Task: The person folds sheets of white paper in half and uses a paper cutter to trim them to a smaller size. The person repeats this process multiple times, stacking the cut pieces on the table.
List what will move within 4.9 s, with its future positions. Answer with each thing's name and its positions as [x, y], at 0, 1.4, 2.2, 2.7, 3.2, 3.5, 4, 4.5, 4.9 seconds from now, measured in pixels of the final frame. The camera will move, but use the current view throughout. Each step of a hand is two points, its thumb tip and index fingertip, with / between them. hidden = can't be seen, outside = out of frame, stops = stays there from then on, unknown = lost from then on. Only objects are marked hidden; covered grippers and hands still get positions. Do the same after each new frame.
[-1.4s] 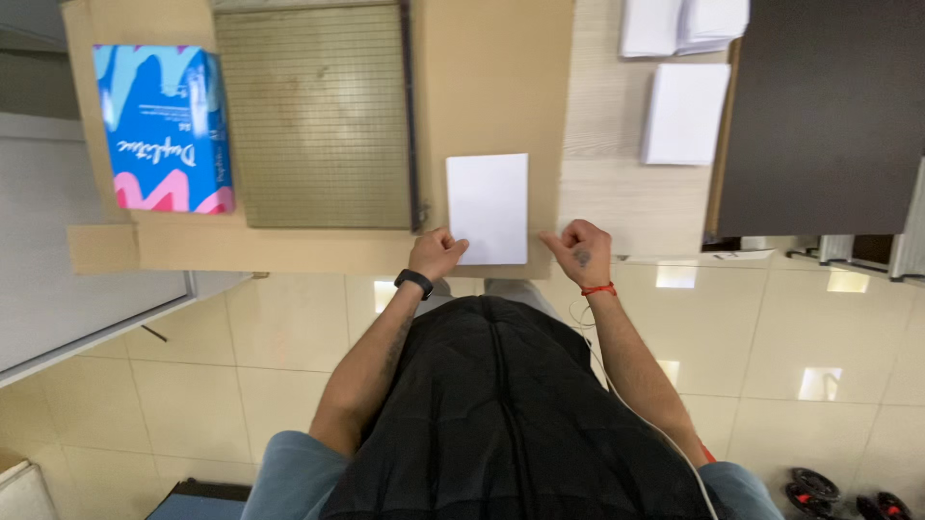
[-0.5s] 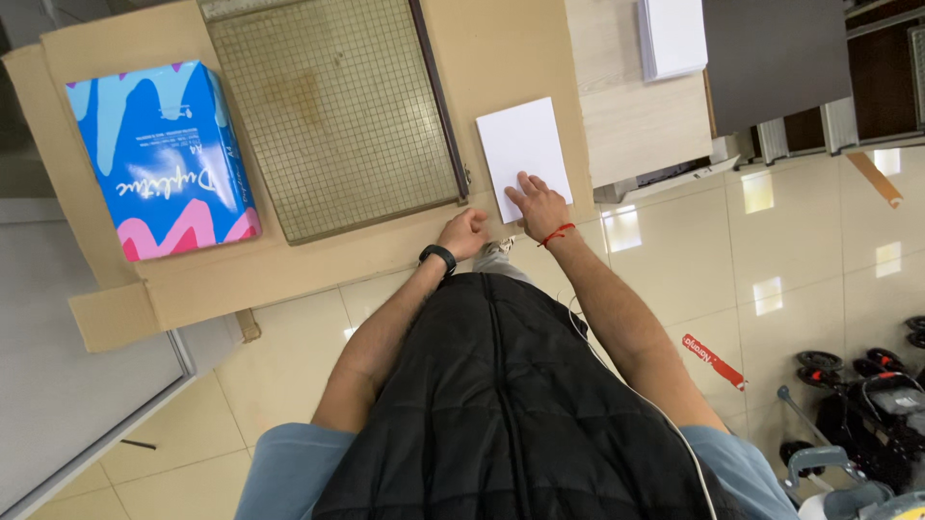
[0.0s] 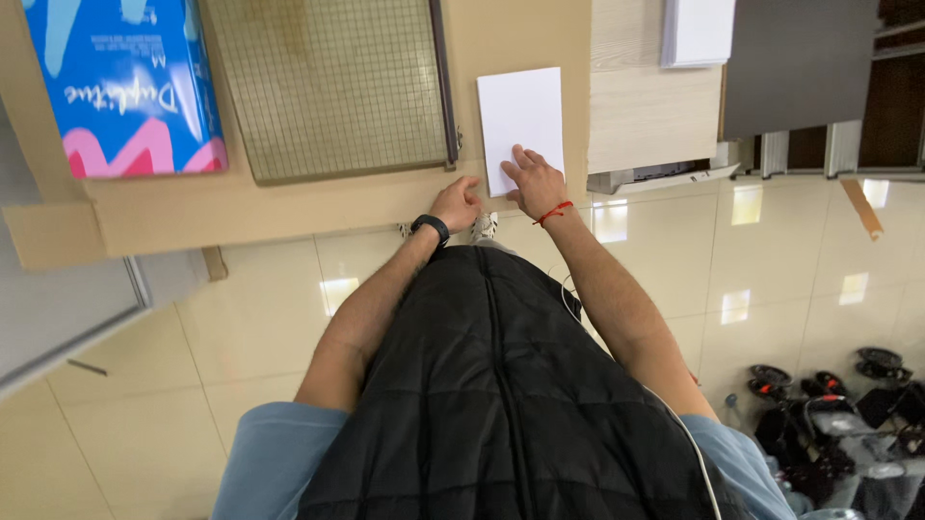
thin bunch of white paper sheets: [520, 130] [520, 130] [533, 127] [534, 130] [533, 129] [531, 129] [533, 131] [531, 130] [538, 124]
left hand: [480, 206]/[478, 180] [504, 189]/[495, 184] [504, 184]/[496, 183] [503, 185]/[495, 185] [504, 189]/[494, 187] [501, 190]/[493, 187] [496, 184]/[494, 187] [493, 188]/[486, 186] [487, 196]/[483, 183]
right hand: [510, 199]/[501, 164] [512, 190]/[509, 158] [512, 184]/[510, 160] [511, 185]/[508, 164] [512, 182]/[508, 163] [513, 181]/[508, 163] [507, 191]/[507, 166] [513, 176]/[502, 167] [538, 157]/[515, 137]

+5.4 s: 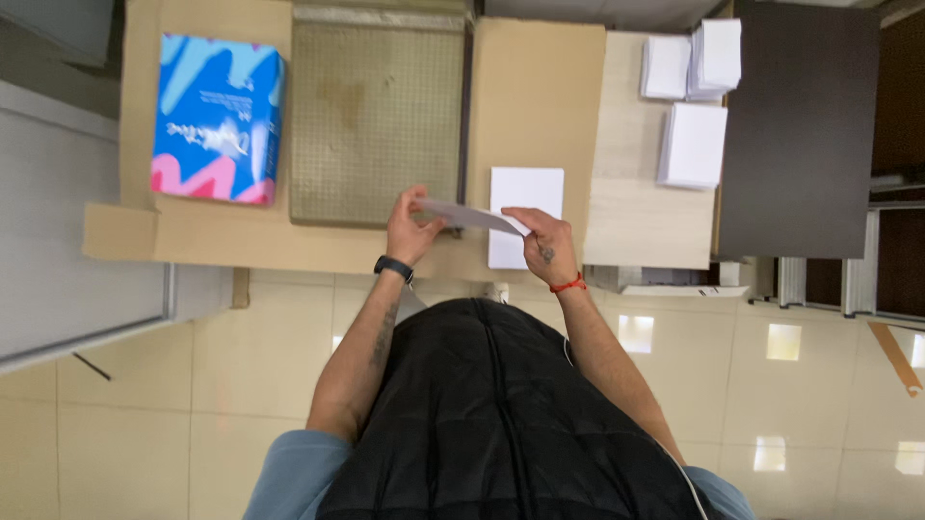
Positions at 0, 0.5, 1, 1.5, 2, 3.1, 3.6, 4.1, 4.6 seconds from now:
thin bunch of white paper sheets: [470, 217] [391, 189] [404, 183] [397, 169] [441, 146] [479, 92] [486, 94] [556, 99] [421, 130]
left hand: [446, 217]/[423, 189] [348, 187]/[353, 182] [358, 180]/[366, 173] [359, 169]/[351, 160] [408, 153]/[400, 149] [460, 111]/[457, 73] [462, 111]/[455, 72] [463, 91]/[456, 66] [369, 110]/[375, 106]
right hand: [532, 226]/[499, 211] [437, 186]/[430, 181] [436, 196]/[434, 191] [437, 202]/[442, 201] [489, 167]/[495, 163] [485, 122]/[492, 143] [494, 122]/[500, 143] [553, 124]/[547, 143] [458, 144]/[461, 134]

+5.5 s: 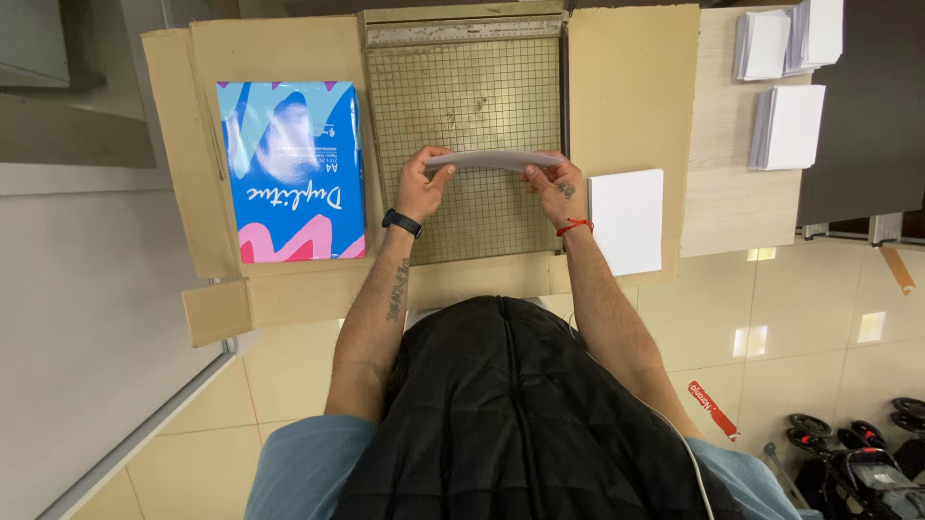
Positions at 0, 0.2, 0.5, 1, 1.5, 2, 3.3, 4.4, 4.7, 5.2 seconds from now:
thin bunch of white paper sheets: [491, 159] [489, 164] [495, 138] [473, 164] [497, 155] [526, 150] [568, 83] [567, 82] stops
left hand: [453, 163]/[453, 158] [449, 159]/[452, 155] [446, 155]/[419, 142] [446, 195]/[444, 199] [473, 191]/[469, 212] [488, 172]/[480, 189] [545, 115]/[543, 63] [545, 112]/[541, 63] [545, 111]/[541, 64] [553, 100]/[542, 66]
right hand: [527, 164]/[528, 155] [527, 165]/[526, 158] [528, 167]/[533, 162] [493, 195]/[501, 198] [494, 198]/[497, 204] [573, 163]/[586, 162] [575, 113]/[585, 136] [574, 112]/[583, 134] [573, 113]/[583, 135] [689, 87]/[686, 91]

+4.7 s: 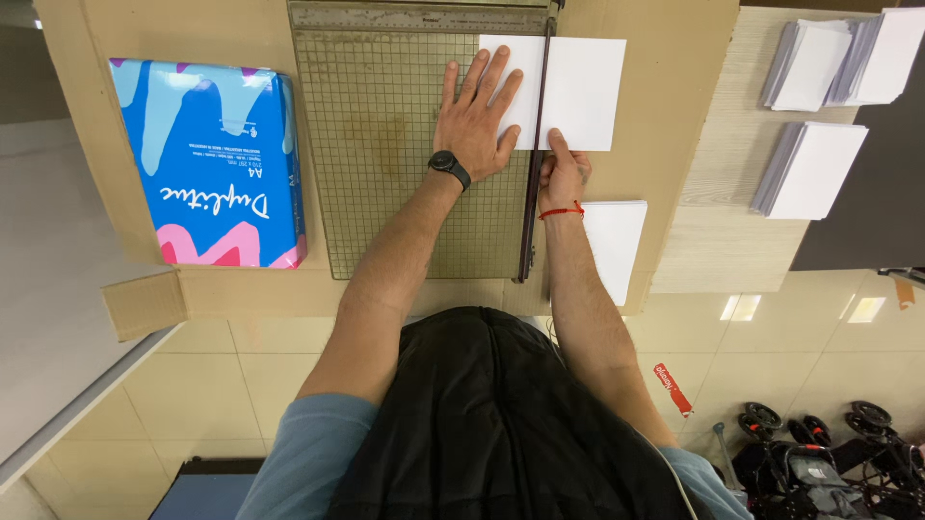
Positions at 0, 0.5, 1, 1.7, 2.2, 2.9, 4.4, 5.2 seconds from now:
thin bunch of white paper sheets: [548, 92] [541, 94] [545, 86] [547, 80] [541, 87] [552, 88] [541, 91] [512, 88]
black paper cutter blade arm: hidden outside outside outside [573, 135] [540, 141] [529, 172] [532, 145]
left hand: [519, 127]/[520, 69] [531, 113]/[523, 70] [534, 103]/[533, 48] [541, 101]/[547, 38] [537, 110]/[540, 49] [536, 115]/[547, 53] [524, 118]/[533, 56] [526, 115]/[538, 58]
right hand: [554, 128]/[561, 155] [679, 141]/[675, 145] outside unknown

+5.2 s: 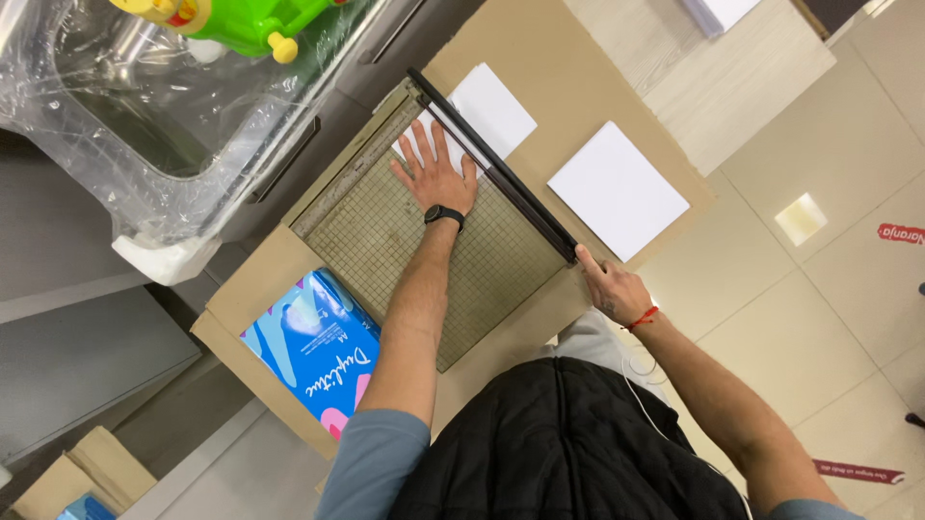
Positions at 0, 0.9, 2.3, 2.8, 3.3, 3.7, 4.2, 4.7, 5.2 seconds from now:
thin bunch of white paper sheets: [438, 150] [430, 141] [446, 132] [454, 134] [474, 132] [578, 69] [631, 69] [638, 74] [630, 82]
small white paper pieces: [493, 111] [493, 111] [493, 111] [493, 111] [493, 111] [492, 108] [485, 115] [483, 114] [474, 114]
black paper cutter blade arm: [499, 168] [463, 138] outside stops
left hand: [464, 155]/[435, 120] [466, 144]/[433, 108] [465, 143]/[427, 104] [474, 158]/[439, 144] [483, 152]/[449, 138] [486, 120]/[458, 76] [474, 122]/[447, 84] [481, 122]/[444, 82] [458, 105]/[438, 85]
right hand: [587, 275]/[576, 245] [540, 187]/[587, 175] outside [504, 116]/[502, 120] [492, 131]/[495, 134] [595, 72]/[598, 79] [653, 74]/[655, 84] [659, 80]/[660, 88] [648, 86]/[650, 93]

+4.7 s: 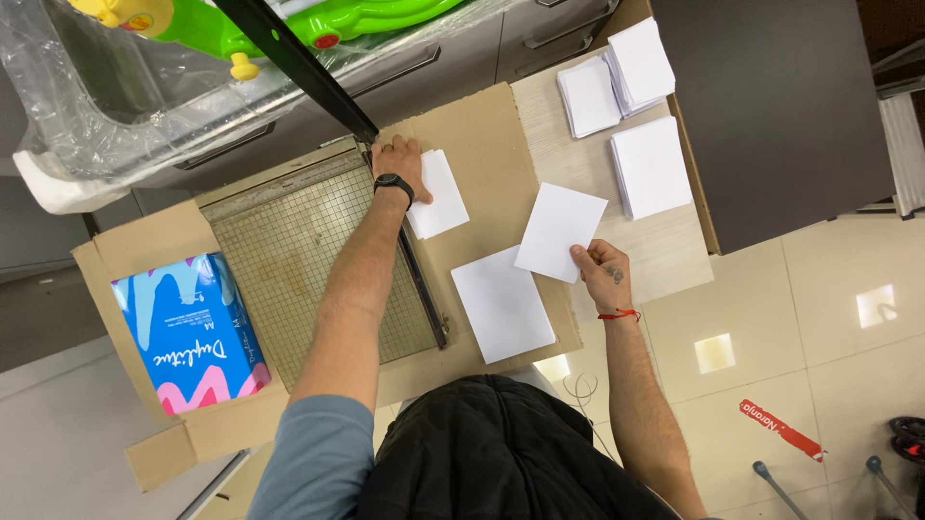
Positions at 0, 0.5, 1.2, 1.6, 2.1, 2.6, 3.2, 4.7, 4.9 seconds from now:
thin bunch of white paper sheets: [561, 233] [551, 237] [500, 237] [389, 286] [373, 313] [371, 326] [353, 336] [347, 333] [344, 339]
small white paper pieces: [435, 195] [429, 190] [384, 204] [359, 281] [354, 279] [345, 304] [354, 325] [353, 329] [349, 334]
left hand: [430, 202]/[411, 155] [418, 177]/[407, 153] [358, 208]/[355, 200] [361, 284]/[361, 262] [342, 292]/[336, 270] [330, 298]/[339, 290] [323, 324]/[333, 319] [278, 315]/[311, 324] [281, 305]/[313, 334]
right hand: [573, 246]/[572, 253] [562, 247]/[562, 254] [511, 248]/[512, 254] [410, 288]/[418, 294] [393, 317]/[400, 328] [385, 338]/[396, 349] [378, 339]/[385, 341] [364, 326]/[366, 335] [357, 338]/[364, 344]

